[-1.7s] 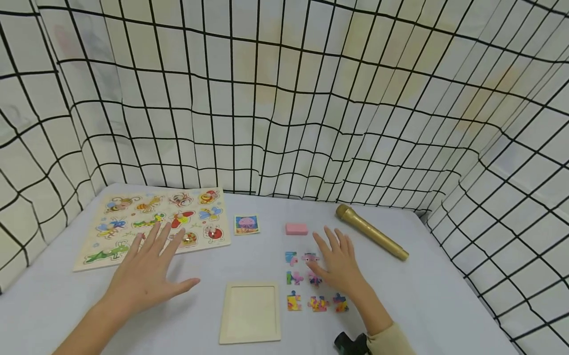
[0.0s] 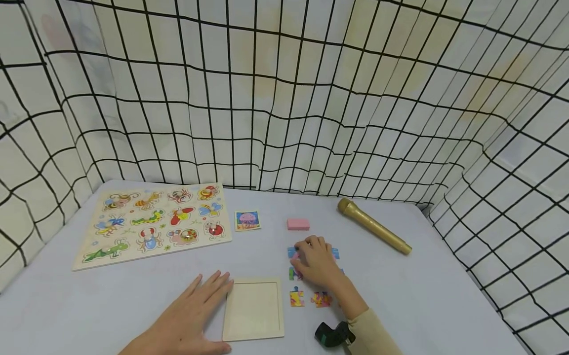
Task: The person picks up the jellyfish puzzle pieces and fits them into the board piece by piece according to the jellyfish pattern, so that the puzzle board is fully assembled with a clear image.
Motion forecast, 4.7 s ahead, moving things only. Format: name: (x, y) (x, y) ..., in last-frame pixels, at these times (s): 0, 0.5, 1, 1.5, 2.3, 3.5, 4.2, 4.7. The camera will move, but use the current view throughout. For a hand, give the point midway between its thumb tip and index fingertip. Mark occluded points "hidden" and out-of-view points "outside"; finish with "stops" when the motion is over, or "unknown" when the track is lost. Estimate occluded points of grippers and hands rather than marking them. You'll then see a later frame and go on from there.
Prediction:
blue and pink corner puzzle piece: (292, 253) (294, 253) (292, 253) (290, 253) (267, 270) (243, 288) (239, 291) (239, 292)
right hand: (283, 252) (284, 253) (283, 251) (283, 247) (260, 262) (239, 281) (235, 283) (233, 287)

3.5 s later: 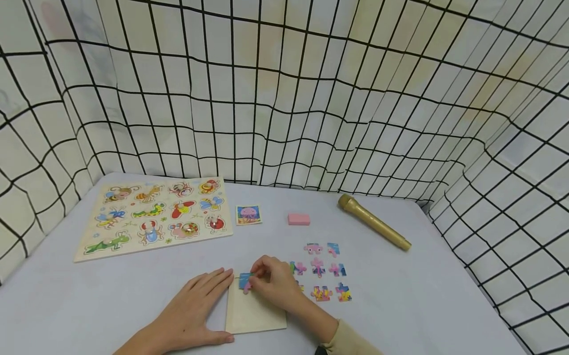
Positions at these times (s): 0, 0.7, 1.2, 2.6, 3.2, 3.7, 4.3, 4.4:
right hand: (240, 275) (237, 277) (234, 281) (232, 283) (249, 262) (271, 244) (291, 240) (294, 240)

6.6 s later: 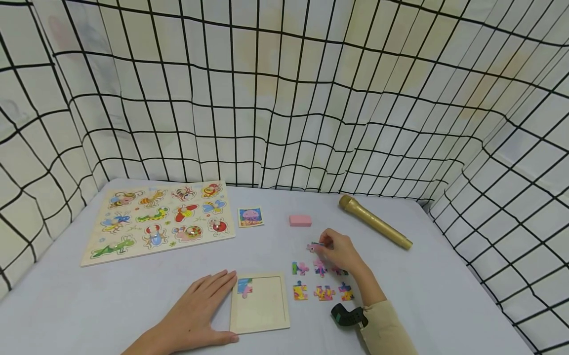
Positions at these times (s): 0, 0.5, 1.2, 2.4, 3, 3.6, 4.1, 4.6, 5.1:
pink jellyfish face puzzle piece: (315, 248) (310, 246) (288, 258) (259, 283) stops
right hand: (308, 245) (301, 242) (278, 253) (250, 277) (249, 277) (251, 275) (253, 274) (269, 258) (294, 243)

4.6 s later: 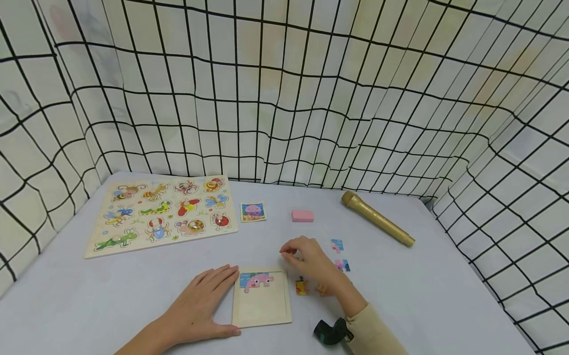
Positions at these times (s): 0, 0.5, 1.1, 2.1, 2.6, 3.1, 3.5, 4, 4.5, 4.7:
blue and pink corner puzzle piece: (337, 245) (337, 245) (337, 245) (338, 244) (338, 243) (337, 241) (331, 239) (320, 240) (301, 250) (292, 255)
right hand: (271, 253) (296, 239) (314, 237) (325, 243) (325, 241) (324, 237) (318, 234) (306, 236) (286, 244) (278, 249)

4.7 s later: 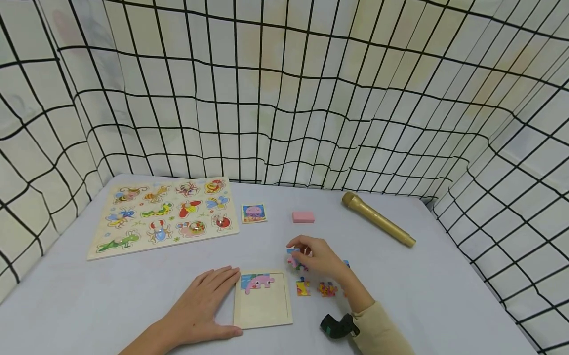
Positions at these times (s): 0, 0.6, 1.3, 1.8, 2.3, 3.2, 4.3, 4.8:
blue and pink corner puzzle piece: (293, 255) (277, 269) (276, 278) stops
right hand: (279, 250) (265, 264) (263, 272) (265, 270) (265, 270) (263, 276) (282, 262) (286, 263)

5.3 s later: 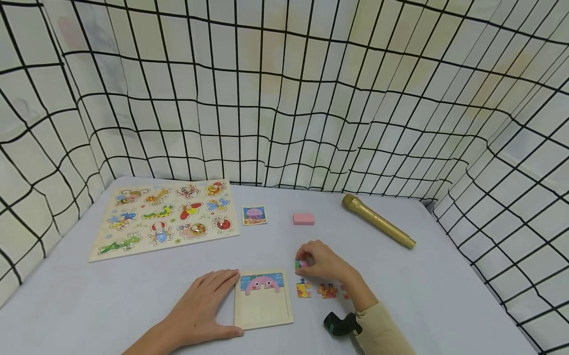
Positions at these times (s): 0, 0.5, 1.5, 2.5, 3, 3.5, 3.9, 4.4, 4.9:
green and pink edge puzzle piece: (301, 265) (300, 264) (283, 271) (265, 279) (256, 286) (249, 293) stops
right hand: (286, 265) (284, 264) (269, 264) (254, 274) (248, 282) (242, 286) (241, 288) stops

